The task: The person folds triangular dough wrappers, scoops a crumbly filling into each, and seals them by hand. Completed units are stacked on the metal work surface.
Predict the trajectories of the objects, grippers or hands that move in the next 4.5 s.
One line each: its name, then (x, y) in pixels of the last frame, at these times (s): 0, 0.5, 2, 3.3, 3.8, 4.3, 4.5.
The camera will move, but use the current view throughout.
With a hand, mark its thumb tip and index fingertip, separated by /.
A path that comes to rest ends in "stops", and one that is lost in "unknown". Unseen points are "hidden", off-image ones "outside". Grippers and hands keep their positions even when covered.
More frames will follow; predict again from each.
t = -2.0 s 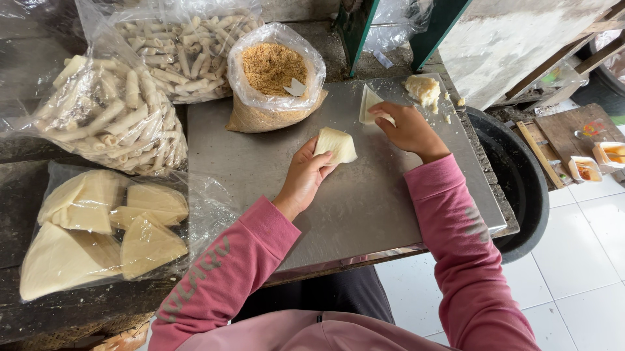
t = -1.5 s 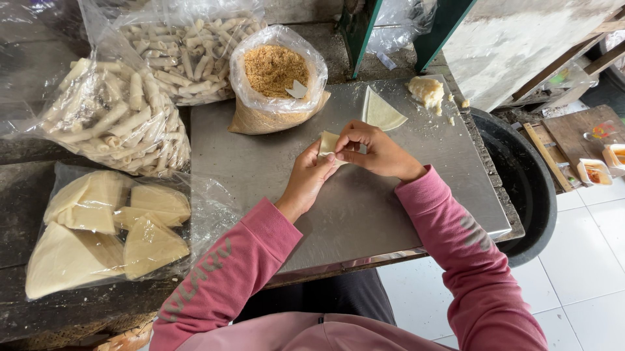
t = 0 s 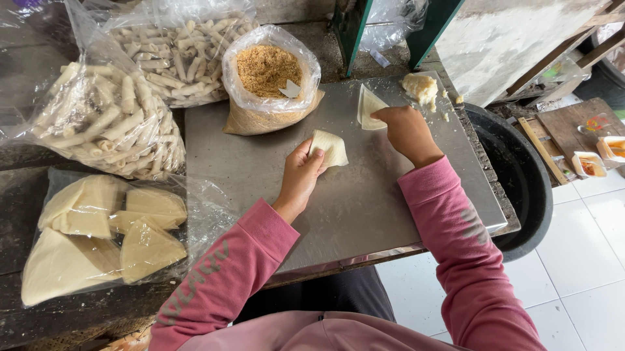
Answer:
triangular dough wrapper: hidden hidden hidden (335, 144) (386, 120) stops
left hand: (322, 150)/(326, 136) (323, 149)/(327, 136) (326, 151)/(332, 138) stops
right hand: (395, 122)/(373, 114) (388, 126)/(374, 120) (388, 117)/(380, 113) (346, 146)/(343, 143) (395, 113)/(383, 110) (392, 129)/(384, 127) (391, 135)/(383, 130)

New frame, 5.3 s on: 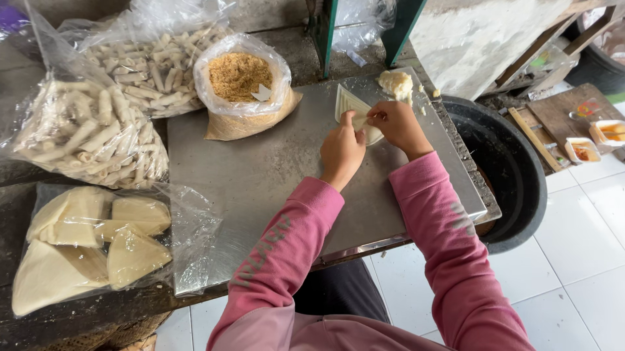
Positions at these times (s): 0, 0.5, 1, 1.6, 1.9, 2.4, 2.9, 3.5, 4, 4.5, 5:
left hand: (362, 132)/(351, 116) (363, 134)/(350, 118) (365, 133)/(347, 120) (387, 158)/(372, 122) (388, 159)/(369, 123) stops
right hand: (369, 122)/(370, 114) (372, 119)/(378, 113) (419, 88)/(415, 80) (412, 104)/(394, 91) (415, 106)/(402, 101) (384, 125)/(362, 113) (388, 111)/(364, 107) (389, 106)/(361, 103) (384, 108)/(357, 102) (380, 111)/(350, 110) (382, 109)/(349, 96)

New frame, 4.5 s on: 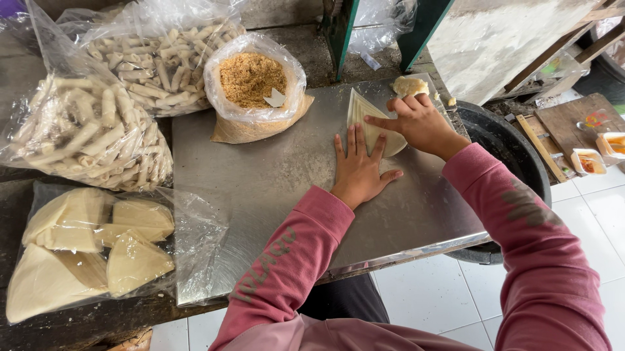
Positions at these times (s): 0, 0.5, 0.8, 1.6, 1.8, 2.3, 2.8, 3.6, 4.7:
right hand: (397, 121)/(366, 118) (399, 118)/(365, 103) (402, 126)/(366, 113) (396, 117)/(363, 111) (389, 109)/(358, 100) (441, 110)/(408, 93) (449, 130)/(422, 116) (398, 114)/(374, 106) (394, 125)/(365, 114)

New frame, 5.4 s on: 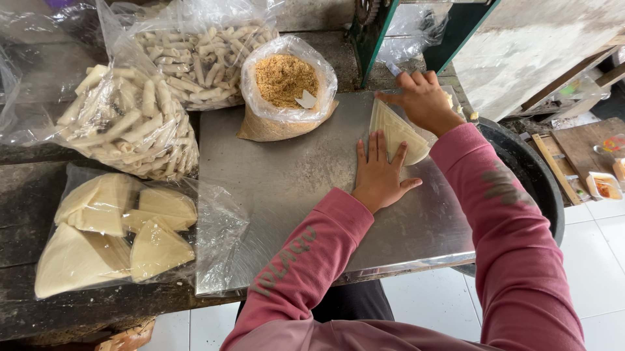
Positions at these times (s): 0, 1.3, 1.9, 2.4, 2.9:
right hand: (409, 93)/(377, 93) (403, 97)/(377, 92) (405, 100)/(374, 100) (410, 110)/(384, 102) (418, 122)/(388, 112)

